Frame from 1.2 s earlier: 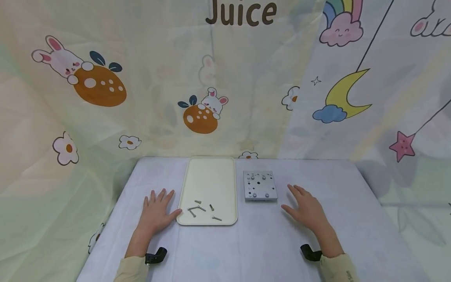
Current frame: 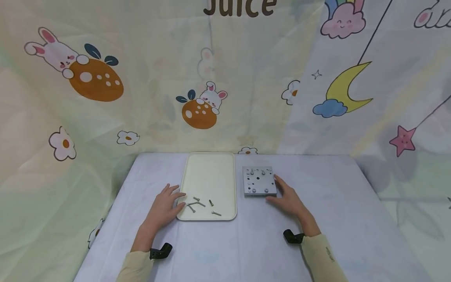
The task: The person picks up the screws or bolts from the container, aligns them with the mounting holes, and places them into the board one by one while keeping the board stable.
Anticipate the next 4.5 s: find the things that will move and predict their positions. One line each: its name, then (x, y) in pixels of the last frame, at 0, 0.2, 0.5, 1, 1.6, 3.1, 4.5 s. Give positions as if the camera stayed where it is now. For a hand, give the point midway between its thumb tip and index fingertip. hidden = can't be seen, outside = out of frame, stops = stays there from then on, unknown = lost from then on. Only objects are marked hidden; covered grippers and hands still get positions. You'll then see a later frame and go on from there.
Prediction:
small silver screw: (211, 203) (211, 203) (211, 203) (211, 203) (212, 203) (247, 188) (251, 187)
left hand: (185, 200) (190, 200) (198, 200) (212, 203) (216, 206) (248, 191) (254, 187)

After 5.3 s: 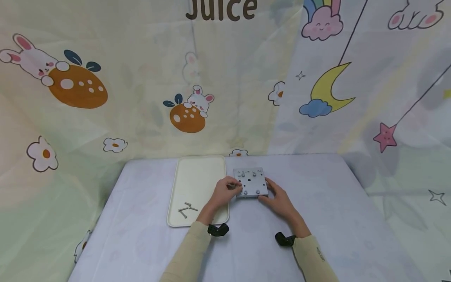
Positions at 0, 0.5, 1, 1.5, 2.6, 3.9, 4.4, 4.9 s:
small silver screw: hidden hidden hidden hidden (188, 201) (224, 184) (236, 178) (240, 178)
left hand: (243, 188) (242, 187) (226, 191) (194, 200) (192, 206) (226, 185) (237, 179) (241, 178)

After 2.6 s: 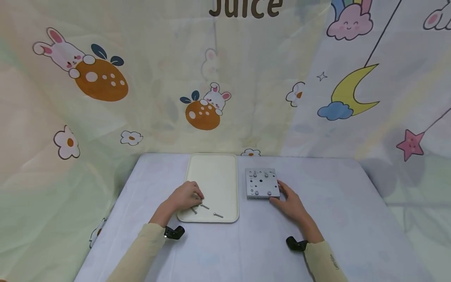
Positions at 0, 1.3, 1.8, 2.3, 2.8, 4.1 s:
small silver screw: (199, 197) (236, 183) (248, 178) stops
left hand: (203, 203) (238, 185) (250, 179) (254, 178) (255, 180) (223, 188)

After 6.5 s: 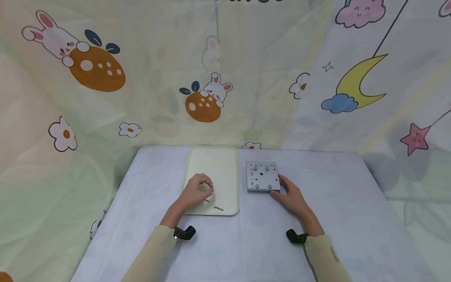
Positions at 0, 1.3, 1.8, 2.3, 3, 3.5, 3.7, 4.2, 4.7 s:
small silver screw: (212, 188) (251, 164) stops
left hand: (214, 190) (253, 164) (255, 162) (255, 162) (253, 161) (240, 166) (234, 173) (211, 196) (201, 201)

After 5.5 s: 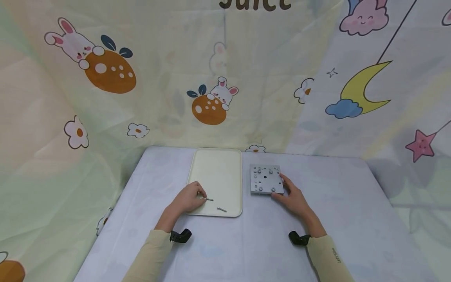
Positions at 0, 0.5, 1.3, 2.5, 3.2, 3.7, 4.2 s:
small silver screw: (209, 199) (210, 194) (236, 175) (265, 166) stops
left hand: (206, 200) (210, 193) (238, 174) (267, 165) (269, 165) (261, 167) (240, 188)

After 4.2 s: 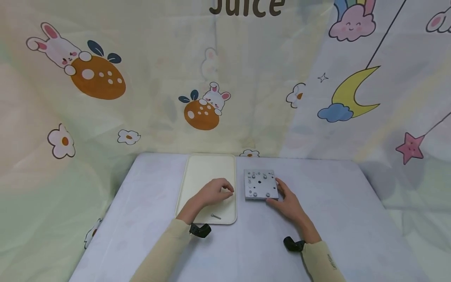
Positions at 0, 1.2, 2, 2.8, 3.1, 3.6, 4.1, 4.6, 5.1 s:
small silver screw: (216, 216) (216, 216) (218, 213) (238, 194) (250, 188) (256, 184) (256, 185) stops
left hand: (234, 194) (215, 218) (217, 215) (241, 194) (251, 189) (258, 183) (258, 183) (259, 184) (253, 185)

